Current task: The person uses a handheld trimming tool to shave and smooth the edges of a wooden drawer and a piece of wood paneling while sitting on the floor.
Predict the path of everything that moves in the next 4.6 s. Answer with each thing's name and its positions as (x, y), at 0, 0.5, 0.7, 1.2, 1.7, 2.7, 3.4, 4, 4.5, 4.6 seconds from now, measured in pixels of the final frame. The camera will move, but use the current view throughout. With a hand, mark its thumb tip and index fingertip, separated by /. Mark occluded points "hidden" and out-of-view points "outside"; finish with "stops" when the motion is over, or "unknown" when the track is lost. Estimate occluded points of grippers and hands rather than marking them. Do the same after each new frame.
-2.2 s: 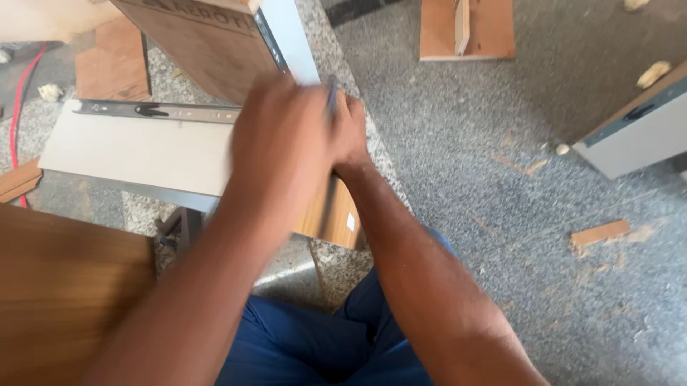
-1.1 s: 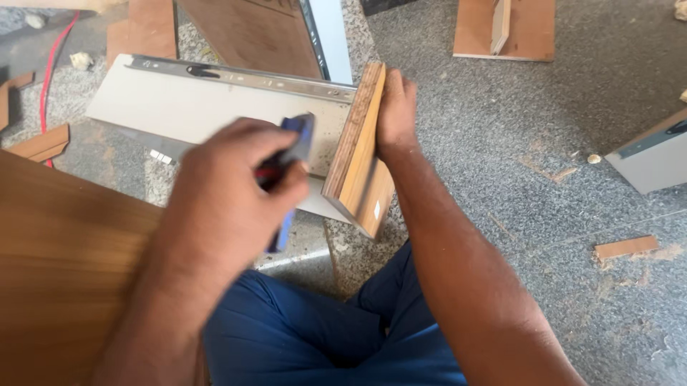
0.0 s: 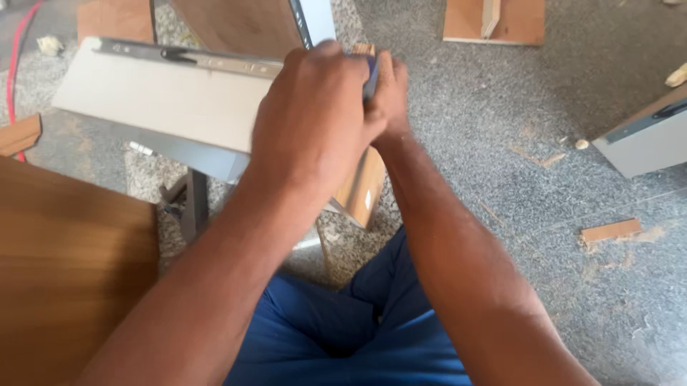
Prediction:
small blue hand plane: (354, 96) (342, 166) (336, 198) (356, 129) (378, 85) (393, 64) (373, 78) (239, 235) (342, 184) (335, 202)
white drawer with wooden front: (215, 123) (217, 118) (230, 122) (233, 115) (228, 113) (236, 117) (222, 113) (233, 124) (243, 121) (243, 119)
left hand: (361, 123)/(351, 100) (393, 71)/(374, 62) (356, 220)/(348, 180) (375, 155)/(361, 124) (395, 87)/(375, 75) (401, 59)/(391, 50) (394, 70)/(376, 53) (256, 223)/(245, 194) (363, 212)/(346, 177) (369, 209)/(355, 163)
right hand: (390, 51)/(379, 57) (347, 81)/(361, 65) (387, 58)/(371, 73) (392, 53)/(375, 62) (369, 61)/(368, 59) (366, 73)/(372, 86) (388, 53)/(384, 62) (359, 172)/(345, 142) (399, 57)/(390, 73) (399, 62)/(384, 73)

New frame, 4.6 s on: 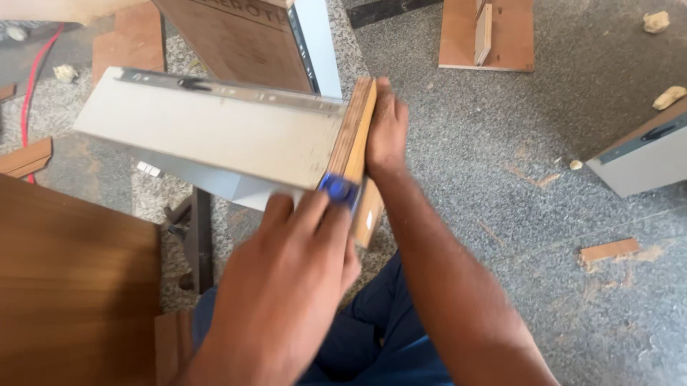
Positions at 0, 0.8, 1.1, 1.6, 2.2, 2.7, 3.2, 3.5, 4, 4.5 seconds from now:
small blue hand plane: (326, 225) (353, 132) (344, 176) (328, 228) (325, 223) (368, 94) (352, 160) (349, 162) (343, 167) (336, 172)
white drawer with wooden front: (238, 144) (221, 146) (228, 142) (222, 148) (225, 147) (236, 139) (244, 136) (232, 139) (228, 132) (225, 141)
left hand: (359, 230)/(344, 187) (360, 150)/(344, 132) (363, 195)/(352, 158) (350, 237)/(344, 199) (348, 230)/(340, 197) (385, 86)/(366, 76) (368, 191)/(355, 150) (391, 97)/(377, 77) (398, 112)/(377, 102) (371, 171)/(364, 126)
right hand: (385, 88)/(372, 98) (365, 96)/(359, 91) (363, 100)/(363, 93) (374, 90)/(361, 94) (377, 87)/(369, 95) (377, 80)/(365, 77) (389, 83)/(381, 79) (337, 116)/(351, 92) (351, 111)/(363, 88) (364, 95)/(365, 86)

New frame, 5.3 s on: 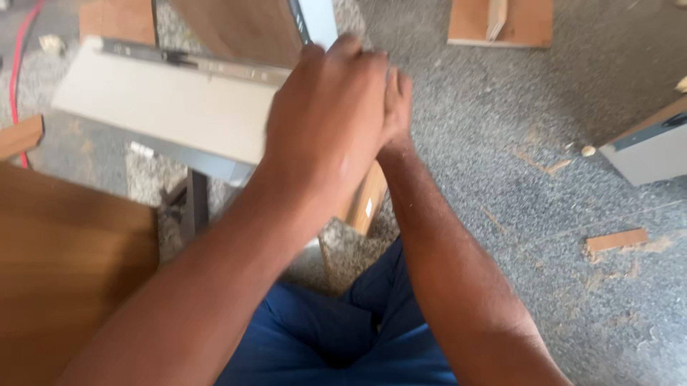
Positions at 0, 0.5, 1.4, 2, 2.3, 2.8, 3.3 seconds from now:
small blue hand plane: (335, 193) (335, 198) (356, 159) (202, 246) (197, 331) (236, 349) (229, 363)
white drawer with wooden front: (217, 123) (232, 120) (235, 116) (237, 138) (212, 149) (210, 157) (248, 162)
left hand: (381, 107)/(368, 87) (362, 235)/(348, 193) (378, 169)/(369, 127) (211, 237)/(200, 210) (206, 316)/(197, 289) (244, 338)/(240, 307) (238, 349)/(233, 316)
right hand: (375, 73)/(372, 68) (389, 66)/(383, 61) (384, 72)/(384, 63) (402, 70)/(386, 78) (345, 256)/(339, 208) (370, 194)/(326, 104) (403, 215)/(406, 142)

